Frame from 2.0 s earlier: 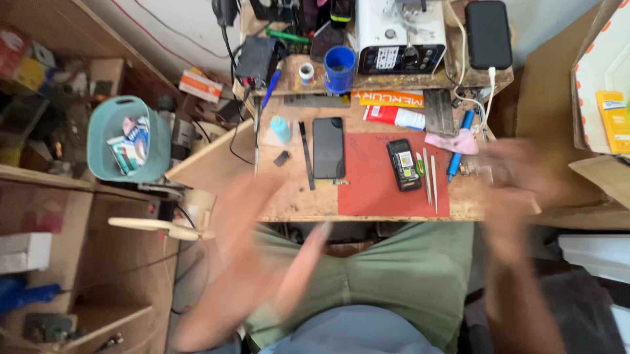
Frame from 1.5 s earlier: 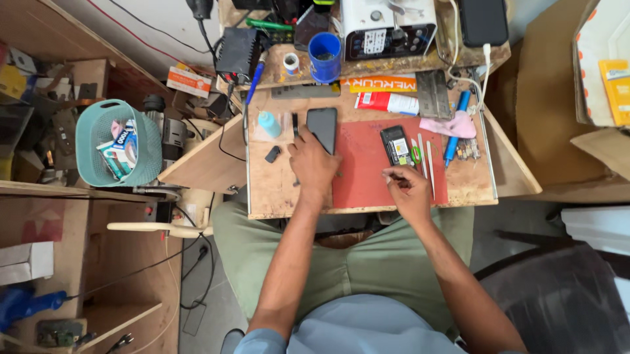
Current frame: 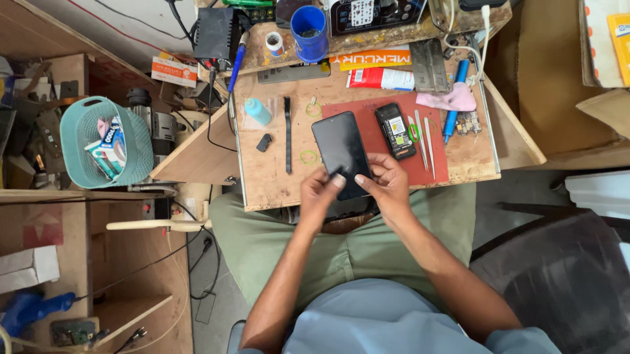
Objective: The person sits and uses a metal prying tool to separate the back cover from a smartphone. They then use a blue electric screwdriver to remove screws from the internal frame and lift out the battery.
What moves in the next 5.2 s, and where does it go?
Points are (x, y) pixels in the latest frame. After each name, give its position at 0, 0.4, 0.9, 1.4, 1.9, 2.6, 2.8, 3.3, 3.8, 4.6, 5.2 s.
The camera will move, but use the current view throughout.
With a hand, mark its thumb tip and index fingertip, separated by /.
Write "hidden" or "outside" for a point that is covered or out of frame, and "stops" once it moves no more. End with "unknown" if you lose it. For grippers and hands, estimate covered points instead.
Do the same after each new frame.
blue-black smartphone: (343, 155) (347, 177) (340, 179) (319, 186) (285, 187) (304, 198) (305, 201) (307, 177) (292, 177) (286, 181) (278, 189)
small black phone with exposed battery: (395, 131) (395, 131) (395, 131) (395, 131) (395, 131) (360, 138) (360, 141) (363, 135) (357, 136) (291, 86) (297, 88)
left hand: (342, 178)/(336, 183) (310, 189)/(314, 178) (310, 180)/(308, 169) (318, 174)/(299, 146) (286, 182)/(275, 144) (312, 194)/(292, 155) (315, 198)/(302, 158) (313, 170)/(290, 143) (283, 170)/(302, 141) (276, 180)/(302, 145) (259, 188)/(293, 153)
right hand: (358, 179)/(365, 158) (376, 179)/(381, 157) (375, 181)/(377, 169) (349, 212)/(353, 194) (379, 147)/(394, 120) (365, 154)/(370, 135) (365, 156)/(367, 138) (342, 189)/(338, 167) (357, 154)/(364, 124) (300, 102)/(290, 82) (326, 177)/(327, 170)

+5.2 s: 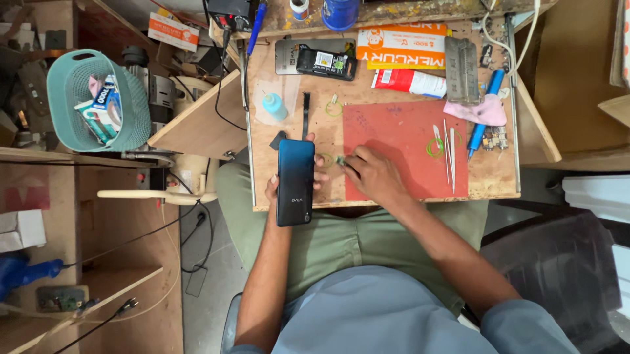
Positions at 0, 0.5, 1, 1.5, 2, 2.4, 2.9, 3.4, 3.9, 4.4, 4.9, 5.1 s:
blue-black smartphone: (295, 182) (293, 181) (301, 181) (305, 182) (313, 190) (344, 163) (353, 144) (356, 145) (355, 146) (357, 146) (361, 144) (358, 141)
small green circuit board: (342, 161) (337, 109) (318, 110) stops
thin metal prying blade: (437, 137) (437, 137) (437, 137) (437, 137) (429, 135) (423, 134) (400, 161) (396, 164) (397, 169) (396, 164) (399, 160) (418, 139)
left hand: (273, 177)/(309, 139) (274, 176)/(306, 138) (286, 177)/(301, 133) (292, 177)/(303, 136) (311, 186)/(312, 142) (351, 157)/(322, 123) (366, 138)/(331, 111) (367, 140)/(332, 113) (368, 140)/(331, 114) (371, 141)/(333, 113) (377, 141)/(336, 112) (379, 134)/(338, 104)
right hand: (343, 168)/(345, 161) (342, 112)/(341, 107) (418, 149)/(419, 140) (447, 147)/(452, 136) (430, 130)/(440, 126) (424, 124)/(420, 124) (401, 161)/(398, 154) (397, 166)/(399, 161) (392, 169)/(396, 164) (396, 164)/(399, 162) (399, 156)/(397, 151) (420, 146)/(417, 133)

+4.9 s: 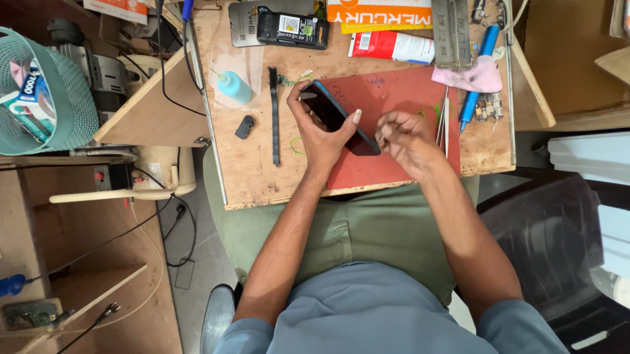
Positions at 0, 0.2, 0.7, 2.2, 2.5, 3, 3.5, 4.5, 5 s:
blue-black smartphone: (340, 118) (336, 115) (348, 111) (338, 117) (326, 135) (305, 161) (304, 158) (347, 118) (346, 119)
thin metal prying blade: (384, 133) (404, 108) (406, 111) (406, 111) (406, 111) (406, 111) (406, 111) (399, 109) (390, 144)
SIM card tray: hidden hidden (371, 142) (403, 111) (367, 76) (307, 63) (297, 67) stops
left hand: (358, 113)/(308, 81) (359, 105)/(310, 73) (371, 110)/(326, 64) (360, 113)/(314, 73) (348, 130)/(296, 89) (322, 159)/(261, 126) (318, 154)/(261, 122) (361, 113)/(321, 71) (362, 112)/(320, 76)
right hand: (384, 128)/(381, 123) (407, 116)/(403, 100) (371, 143)/(371, 140) (414, 109)/(412, 105) (376, 71)/(374, 67) (314, 60)/(316, 56) (309, 66)/(311, 58) (399, 111)/(404, 105) (392, 146)/(387, 128)

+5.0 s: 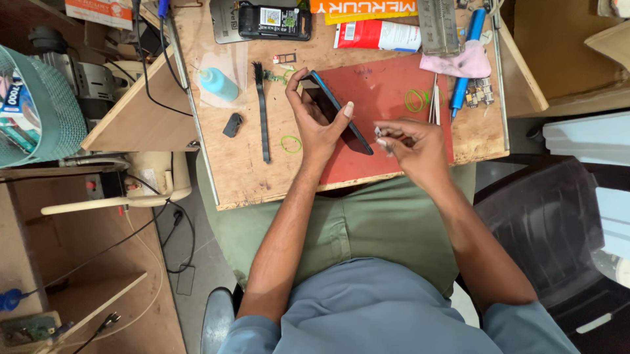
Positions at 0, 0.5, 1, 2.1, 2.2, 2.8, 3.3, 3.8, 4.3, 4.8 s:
thin metal prying blade: (380, 136) (389, 133) (391, 126) (384, 147) (384, 146) (381, 145) (374, 141) (373, 136) (367, 145) (381, 133)
left hand: (350, 104)/(305, 69) (345, 110)/(302, 73) (348, 111)/(305, 76) (352, 109)/(304, 80) (353, 109)/(304, 81) (353, 109)/(304, 82) (353, 109)/(303, 83) (353, 109)/(301, 83) (354, 112)/(301, 88) (352, 113)/(303, 89)
right hand: (382, 137)/(377, 119) (390, 132)/(391, 126) (398, 118)/(398, 114) (381, 151)/(388, 151) (382, 150)/(387, 151) (377, 146)/(385, 152) (368, 138)/(381, 150) (369, 137)/(379, 144) (364, 136)/(374, 152) (387, 129)/(394, 131)

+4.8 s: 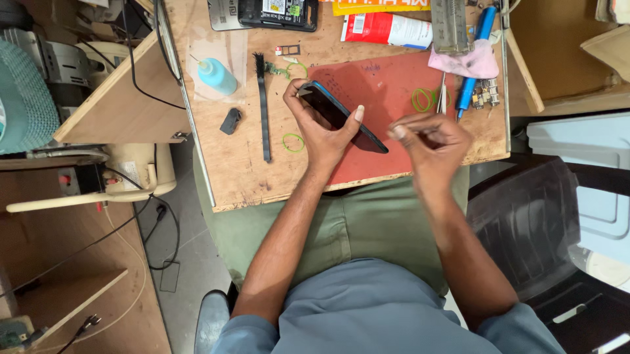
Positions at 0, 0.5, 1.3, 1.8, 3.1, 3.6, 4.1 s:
thin metal prying blade: (394, 132) (398, 129) (388, 138) (378, 140) (386, 155) (381, 127) (371, 130)
left hand: (360, 108)/(307, 80) (359, 107)/(312, 85) (359, 106)/(312, 84) (357, 106)/(306, 85) (348, 104)/(317, 94) (349, 103)/(317, 94) (349, 106)/(319, 99)
right hand: (396, 127)/(404, 128) (396, 130)/(398, 120) (384, 140)/(391, 144) (376, 137)/(382, 149) (379, 157)/(388, 170) (374, 128)/(384, 127) (366, 126)/(376, 132)

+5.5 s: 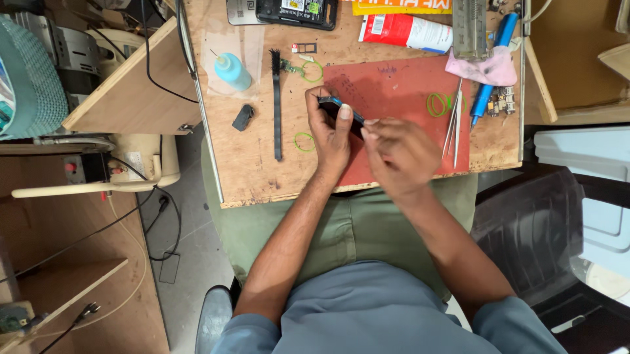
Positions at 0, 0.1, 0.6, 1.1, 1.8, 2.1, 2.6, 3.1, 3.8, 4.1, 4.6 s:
blue-black smartphone: (352, 120) (353, 120) (357, 132) (362, 130) (361, 125) (369, 124) (384, 126) (389, 131) stops
thin metal prying blade: (367, 126) (364, 128) (373, 134) (415, 132) (399, 135) (398, 132) (442, 168) (423, 131) (410, 137) (422, 138) (424, 133)
left hand: (349, 106)/(333, 97) (349, 106)/(333, 97) (361, 122)/(333, 107) (387, 137)/(348, 107) (390, 131)/(353, 108) (392, 128)/(360, 112) (398, 135)/(376, 106) (402, 139)/(383, 112) (405, 145)/(384, 112) (406, 144)/(376, 102) (403, 147)/(390, 117)
right hand: (367, 128)/(376, 138) (362, 129)/(369, 141) (371, 133)/(382, 138) (412, 132)/(433, 132) (395, 132)/(413, 141) (394, 132)/(403, 151) (448, 153)/(460, 157) (421, 132)/(429, 123) (410, 140)/(419, 150) (418, 136)/(426, 133) (419, 135)/(431, 126)

